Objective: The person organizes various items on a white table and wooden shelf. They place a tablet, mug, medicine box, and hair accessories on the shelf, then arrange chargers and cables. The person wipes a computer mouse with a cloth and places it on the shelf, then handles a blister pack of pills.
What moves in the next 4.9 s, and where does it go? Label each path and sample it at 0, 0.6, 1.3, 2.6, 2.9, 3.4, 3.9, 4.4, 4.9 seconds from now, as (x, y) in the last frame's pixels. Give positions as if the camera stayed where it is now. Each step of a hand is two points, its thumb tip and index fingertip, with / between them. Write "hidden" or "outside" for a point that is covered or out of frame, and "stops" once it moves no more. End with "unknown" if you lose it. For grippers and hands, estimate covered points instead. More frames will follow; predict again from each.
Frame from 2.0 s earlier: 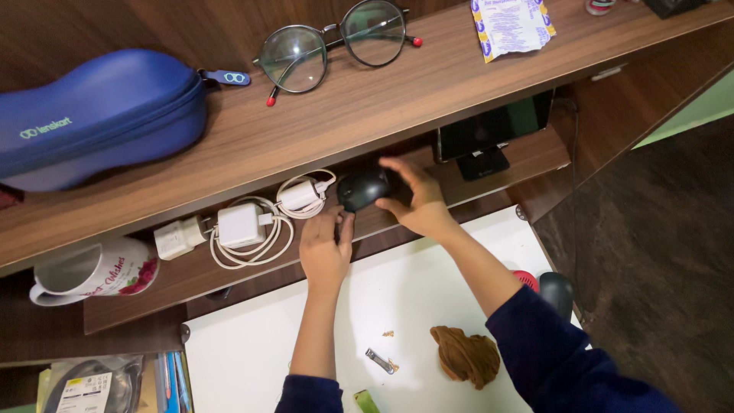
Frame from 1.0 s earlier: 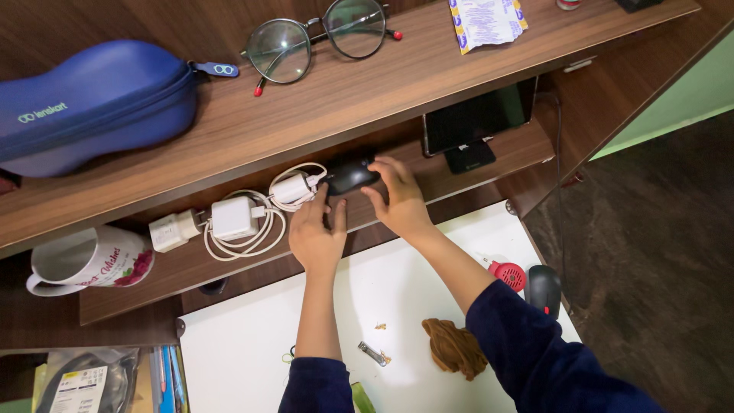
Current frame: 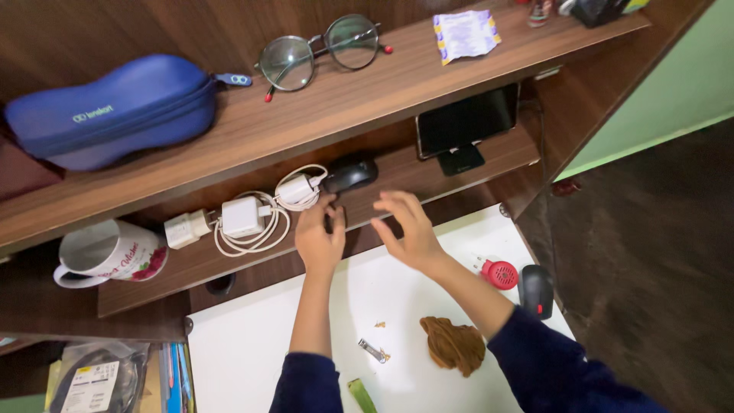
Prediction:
purple and white Saridon medicine strip: (466, 36) (455, 48) outside outside outside outside outside outside outside
left hand: (342, 208)/(335, 197) (441, 39)/(447, 4) (442, 19)/outside (431, 24)/(424, 6) (429, 25)/(422, 6) (428, 22)/(420, 6) (426, 25)/(419, 7) (438, 23)/(435, 4) (412, 230)/(412, 197)
right hand: (375, 224)/(378, 207) (473, 98)/(473, 60) outside outside outside outside outside (479, 104)/(478, 68) (447, 226)/(439, 209)

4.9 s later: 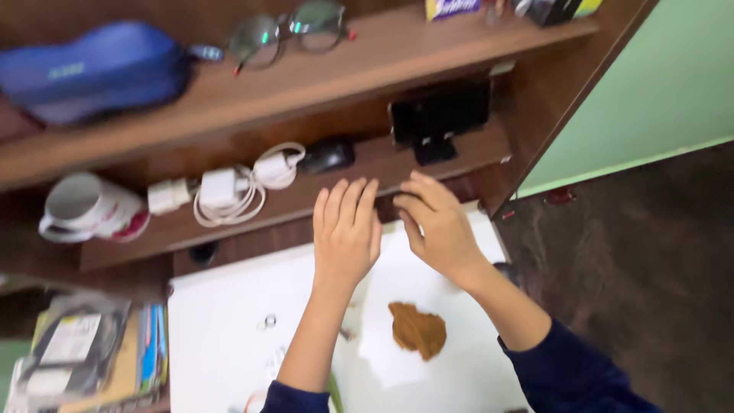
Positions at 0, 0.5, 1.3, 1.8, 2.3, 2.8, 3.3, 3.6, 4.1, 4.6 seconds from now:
silver pill blister pack: (276, 361) (276, 361) (279, 366) (287, 382) (314, 397) (341, 390) (373, 349) (387, 336) (471, 288) (477, 286)
left hand: (372, 213)/(372, 182) (340, 346)/(336, 326) (286, 372)/(267, 368) (285, 385)/(282, 360) (298, 401)/(293, 373) (323, 393)/(316, 370) (363, 371)/(347, 330) (369, 354)/(355, 318) (396, 345)/(395, 322) (451, 328)/(453, 314)
right hand: (405, 213)/(398, 196) (379, 351)/(373, 346) (341, 381)/(335, 377) (303, 394)/(300, 367) (334, 383)/(329, 375) (365, 368)/(357, 357) (411, 340)/(405, 338) (426, 342)/(415, 336) (491, 302)/(483, 312) (508, 305)/(500, 308)

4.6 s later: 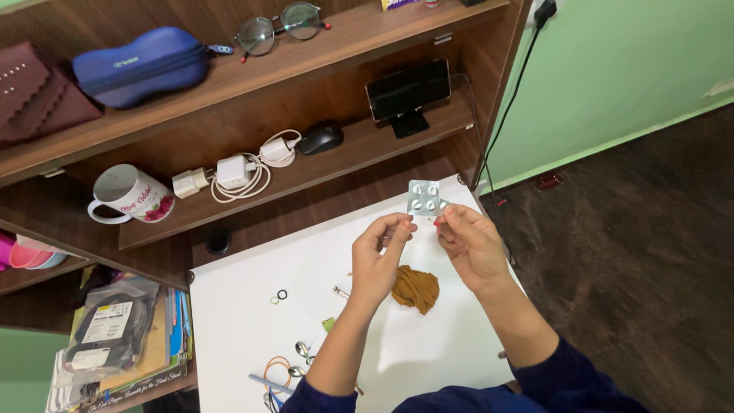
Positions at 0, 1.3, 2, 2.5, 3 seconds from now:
silver pill blister pack: (425, 198) (433, 225) (387, 233) (450, 200) (449, 197)
left hand: (406, 226)/(410, 223) (421, 242)/(422, 241) (385, 261)/(388, 259) (401, 257)/(405, 253) (408, 247)/(411, 245)
right hand: (453, 213)/(447, 218) (443, 254)/(440, 251) (405, 260)/(399, 258) (443, 230)/(436, 231) (441, 224)/(435, 226)

